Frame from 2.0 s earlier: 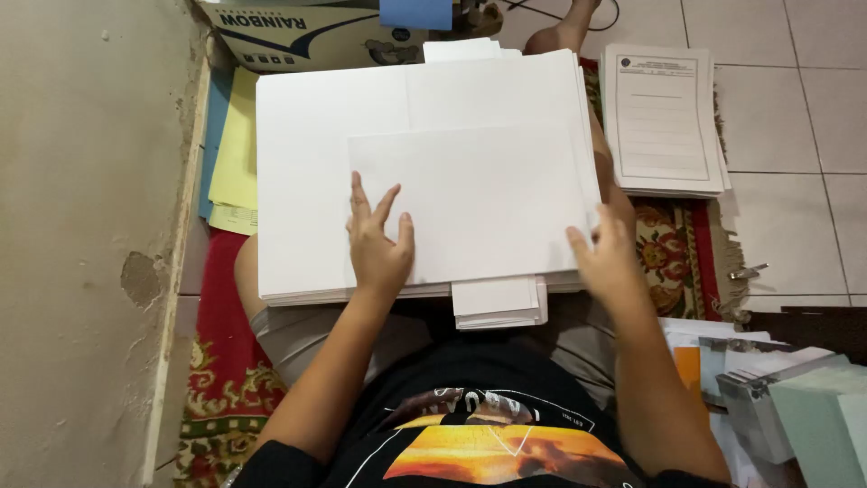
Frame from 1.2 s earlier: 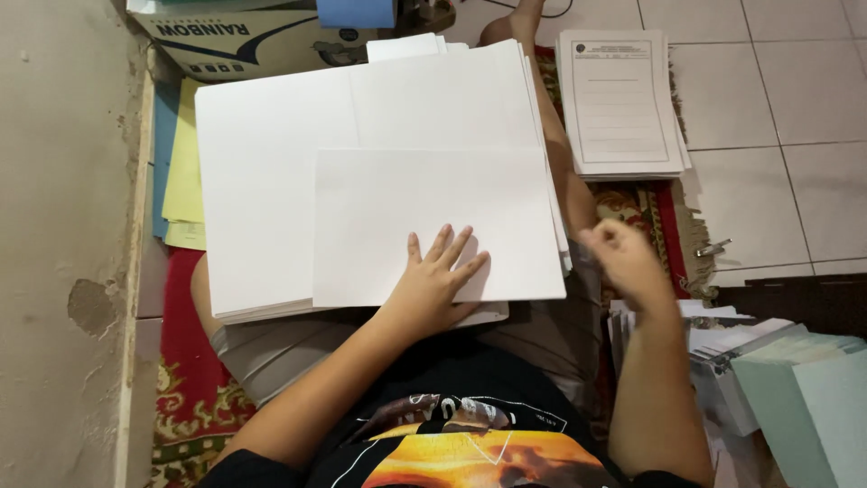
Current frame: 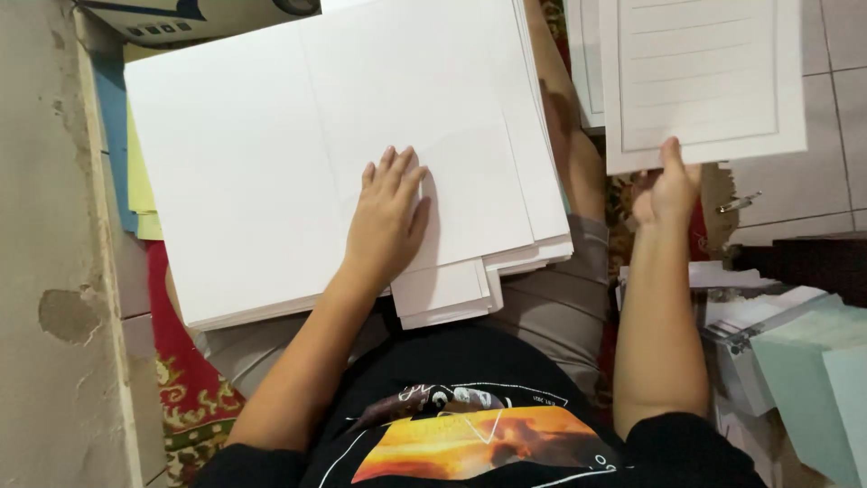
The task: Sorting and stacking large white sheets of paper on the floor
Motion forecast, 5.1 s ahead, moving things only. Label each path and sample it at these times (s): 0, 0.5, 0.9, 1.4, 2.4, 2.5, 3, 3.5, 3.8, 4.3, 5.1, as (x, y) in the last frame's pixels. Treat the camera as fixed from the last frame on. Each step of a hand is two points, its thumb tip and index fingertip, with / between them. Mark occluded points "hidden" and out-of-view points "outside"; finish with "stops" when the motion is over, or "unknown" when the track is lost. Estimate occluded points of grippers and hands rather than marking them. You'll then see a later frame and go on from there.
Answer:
white folder with printed cover: (704, 68) (646, 40) (642, 29) (631, 39) stops
white folder with printed cover: (332, 149) (332, 149) (332, 149) (332, 149) (329, 158) (329, 158) (347, 182) (331, 181) (335, 172) stops
left hand: (426, 199)/(426, 168) (428, 205)/(430, 165) (432, 203)/(431, 164) (426, 194)/(406, 157) (407, 214)/(411, 189) (402, 213)/(409, 191) (303, 201)/(344, 187) (225, 219)/(212, 182) (377, 123)/(371, 83) (363, 121)/(348, 77) (336, 108)/(315, 71)
right hand: (673, 146)/(684, 143) (635, 98)/(649, 96) (665, 104)/(642, 118) (553, 204)/(553, 181) (512, 203)/(517, 166) (519, 207)/(522, 163) (489, 299)/(457, 225) (414, 248)/(408, 204) (430, 241)/(407, 200) (373, 161)/(372, 113) (336, 88)/(336, 34)

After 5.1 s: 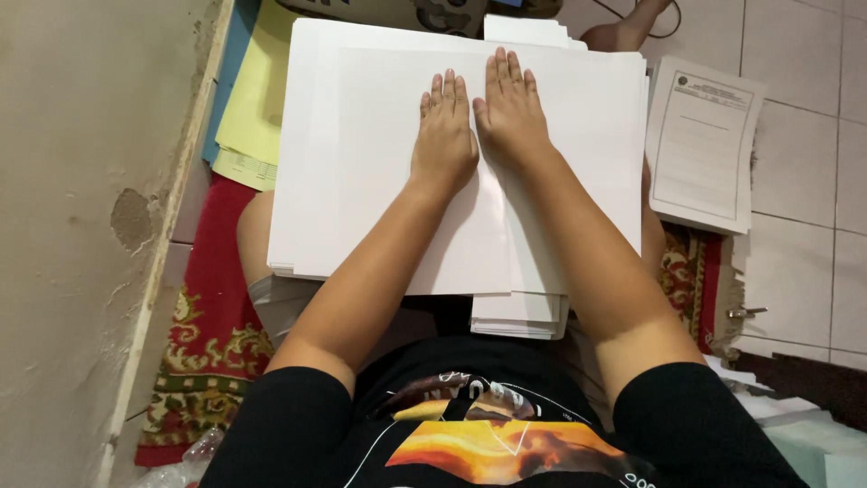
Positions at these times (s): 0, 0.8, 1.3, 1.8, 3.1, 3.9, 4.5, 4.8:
left hand: (466, 115)/(459, 79) (509, 144)/(506, 102) (514, 89)/(504, 46) (454, 117)/(456, 75) (506, 118)/(506, 80) (455, 101)/(451, 65) (462, 93)/(446, 68) (494, 126)/(496, 100)
right hand: (478, 99)/(491, 57) (484, 254)/(502, 207) (483, 256)/(502, 207) (473, 213)/(493, 164) (476, 270)/(487, 219) (470, 179)/(489, 135) (465, 109)/(480, 69) (467, 232)/(493, 184)

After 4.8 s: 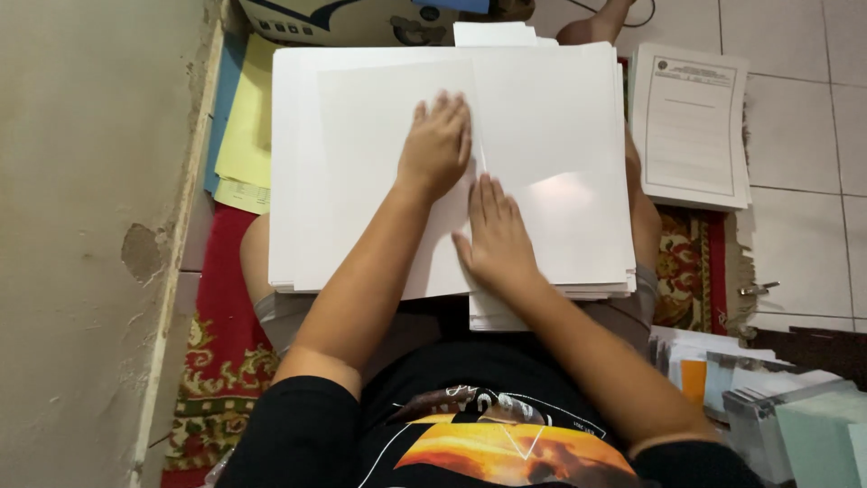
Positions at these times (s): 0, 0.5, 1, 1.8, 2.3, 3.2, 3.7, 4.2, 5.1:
white folder with printed cover: (409, 179) (411, 178) (408, 178) (430, 131) (462, 178) (810, 133) (689, 129) stops
white folder with inner pocket: (549, 152) (549, 152) (549, 152) (549, 152) (549, 152) (549, 152) (549, 152) (549, 152) (450, 173)
left hand: (468, 129)/(468, 105) (480, 91)/(472, 55) (466, 182)/(465, 146) (437, 152)/(455, 113) (471, 222)/(467, 208) (507, 183)/(526, 179) (510, 185)/(526, 186) (500, 198)/(510, 181) (504, 204)/(504, 204)
right hand: (454, 234)/(475, 185) (469, 276)/(483, 226) (469, 277)/(484, 229) (497, 207)/(500, 192) (514, 269)/(503, 251) (757, 184)/(755, 201) (667, 184)/(666, 189) (676, 229)/(672, 231) (617, 267)/(626, 265)

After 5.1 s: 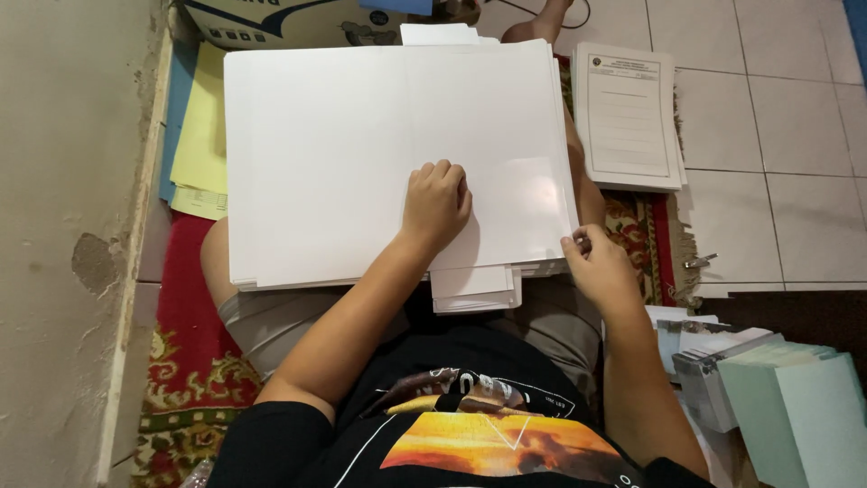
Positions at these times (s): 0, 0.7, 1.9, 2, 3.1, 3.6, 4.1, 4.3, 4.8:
white folder with inner pocket: (404, 160) (448, 166) (402, 174) (397, 172) (386, 174) (391, 181) (387, 175) (388, 172) (386, 182)
left hand: (458, 189)/(458, 189) (432, 197)/(439, 192) (446, 143)/(440, 108) (439, 120)/(430, 88) (409, 118)/(388, 76) (411, 114)/(388, 76) (397, 118)/(386, 76) (398, 122)/(386, 79) (405, 107)/(387, 80)
right hand: (565, 240)/(574, 239) (614, 212)/(625, 191) (468, 245)/(467, 205) (467, 247)/(468, 204) (425, 159)/(431, 118) (412, 112)/(415, 73) (444, 214)/(444, 170) (425, 165)/(429, 122) (406, 101)/(406, 61)

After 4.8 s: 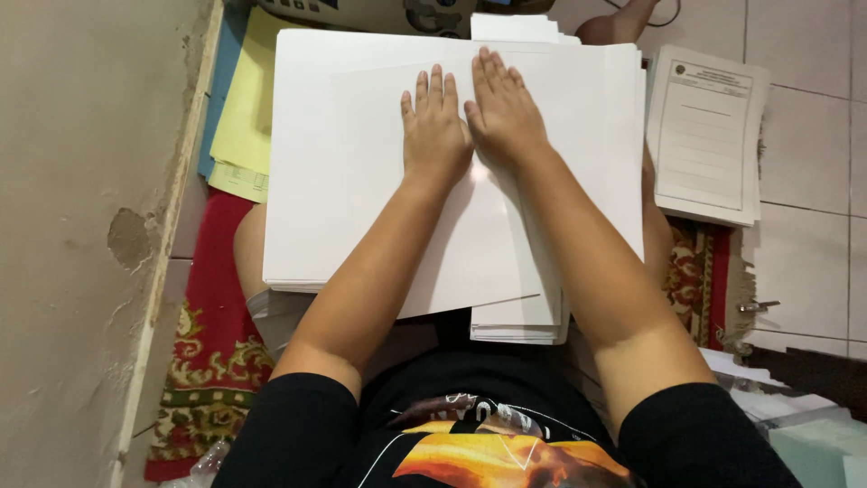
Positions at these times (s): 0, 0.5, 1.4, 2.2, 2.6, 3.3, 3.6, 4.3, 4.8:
left hand: (466, 108)/(450, 75) (465, 117)/(450, 76) (504, 81)/(491, 40) (463, 111)/(453, 82) (457, 127)/(454, 79) (463, 112)/(449, 79) (457, 128)/(449, 79) (506, 91)/(497, 48) (480, 101)/(468, 60)
right hand: (469, 103)/(475, 57) (494, 261)/(508, 213) (496, 260)/(510, 210) (462, 98)/(477, 55) (479, 168)/(492, 121) (461, 105)/(477, 61) (475, 128)/(485, 85) (514, 246)/(523, 198) (511, 241)/(516, 194)

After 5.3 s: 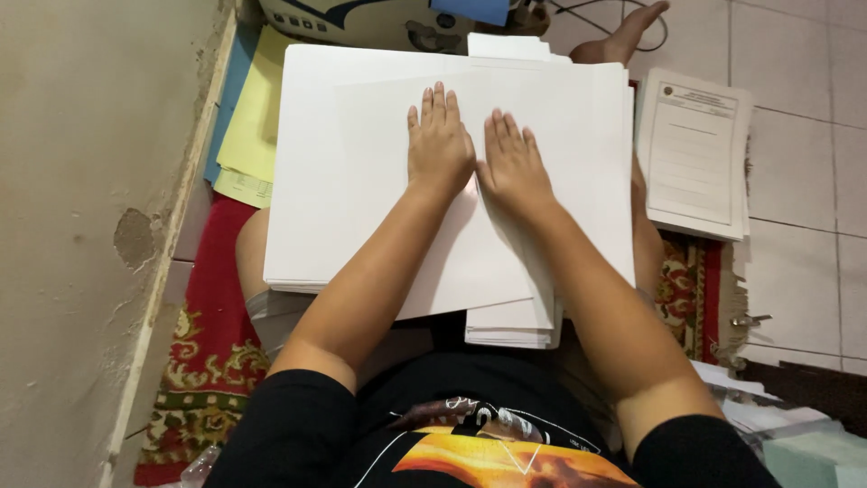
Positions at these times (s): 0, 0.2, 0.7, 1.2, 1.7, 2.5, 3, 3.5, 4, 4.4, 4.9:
left hand: (460, 130)/(450, 91) (463, 121)/(447, 92) (458, 130)/(449, 96) (491, 109)/(488, 70) (454, 126)/(445, 89) (459, 118)/(443, 91) (494, 129)/(493, 92) (464, 121)/(456, 82) (460, 120)/(441, 88) (457, 122)/(442, 93) (496, 121)/(488, 82)
right hand: (479, 161)/(489, 120) (467, 114)/(478, 72) (469, 183)/(479, 143) (480, 270)/(490, 222) (476, 238)/(486, 192) (467, 141)/(473, 103) (485, 278)/(497, 230) (482, 260)/(491, 210) (458, 126)/(469, 82) (471, 150)/(476, 110) (501, 267)/(512, 221)

